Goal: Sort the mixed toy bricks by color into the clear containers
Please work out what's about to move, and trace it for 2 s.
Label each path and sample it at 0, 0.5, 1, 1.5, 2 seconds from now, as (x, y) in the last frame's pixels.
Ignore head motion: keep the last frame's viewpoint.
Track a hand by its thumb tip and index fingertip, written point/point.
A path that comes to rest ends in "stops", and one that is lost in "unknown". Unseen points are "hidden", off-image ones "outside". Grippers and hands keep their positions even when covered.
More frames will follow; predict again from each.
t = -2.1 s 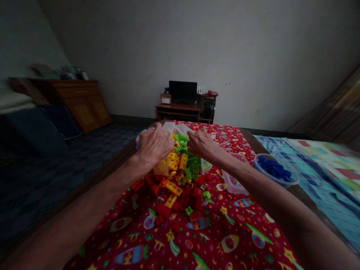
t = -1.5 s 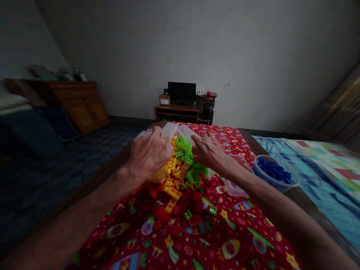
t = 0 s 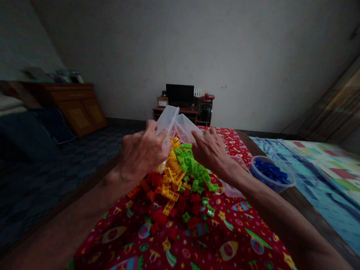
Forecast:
clear rectangular container: (165, 130) (172, 130) (180, 138) (181, 129) (166, 135)
clear rectangular container: (188, 135) (193, 137) (196, 143) (196, 143) (197, 140)
left hand: (167, 139)/(164, 136) (172, 142)/(171, 136) (179, 153)/(179, 148) (178, 147)/(178, 139) (159, 133)/(158, 126)
right hand: (198, 144)/(194, 137) (200, 143)/(198, 136) (202, 148)/(199, 142) (202, 149)/(200, 144) (206, 146)/(204, 136)

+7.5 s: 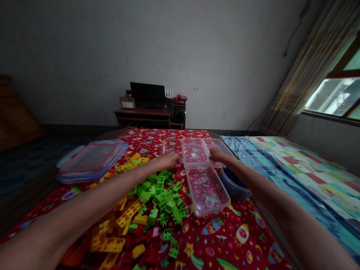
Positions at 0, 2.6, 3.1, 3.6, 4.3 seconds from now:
clear rectangular container: (196, 152) hidden (183, 161) stops
clear rectangular container: (222, 150) (216, 160) stops
clear rectangular container: (206, 191) (106, 171) (101, 170) (97, 168) (124, 152)
round clear container: (235, 184) (170, 166) (155, 161) (150, 152) (165, 165)
left hand: (173, 165)/(180, 167) (110, 150)/(112, 145) unknown
right hand: (212, 157)/(210, 155) (159, 153)/(166, 146) (132, 158)/(143, 143) (130, 162)/(136, 141) (147, 168)/(155, 149)

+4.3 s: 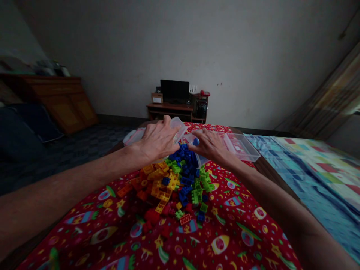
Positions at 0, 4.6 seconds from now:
clear rectangular container: (172, 133) (229, 170)
round clear container: (197, 148) (258, 167)
left hand: (181, 143)/(180, 129) (224, 184)/(224, 169)
right hand: (188, 146)/(193, 134) (274, 158)/(270, 164)

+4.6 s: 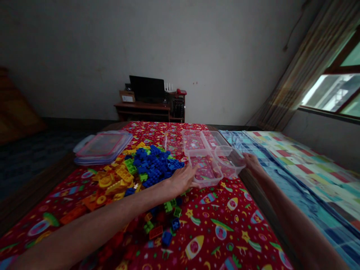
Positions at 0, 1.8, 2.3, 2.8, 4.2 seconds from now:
left hand: (198, 184)/(198, 168) (115, 174)/(119, 164) (113, 174)/(117, 162) (112, 175)/(118, 166) (112, 175)/(117, 168)
right hand: (242, 152)/(239, 158) (180, 152)/(178, 147) (185, 148)/(181, 150) (179, 149)/(182, 148) (205, 142)/(205, 139)

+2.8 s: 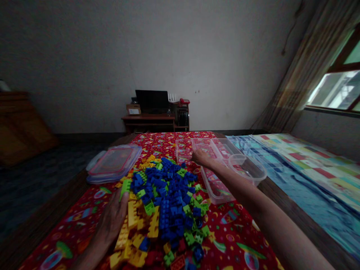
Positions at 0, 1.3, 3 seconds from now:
right hand: (190, 160)/(193, 158) (216, 151)/(216, 148) (185, 163)/(183, 161)

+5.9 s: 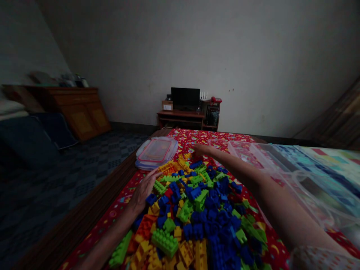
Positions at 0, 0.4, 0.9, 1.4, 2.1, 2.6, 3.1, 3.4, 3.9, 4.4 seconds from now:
pile of colorful toy bricks: (188, 216) (187, 228) (197, 239) (194, 230) (197, 233) (191, 223) (198, 227) (192, 221) (194, 212) (191, 214)
left hand: (154, 176)/(162, 173) (162, 177)/(163, 167) (191, 182)/(190, 164) outside/(179, 247) (174, 212)/(178, 186) outside/(173, 226) (198, 224)/(205, 201) outside (201, 201)/(202, 191) (146, 202)/(144, 184)

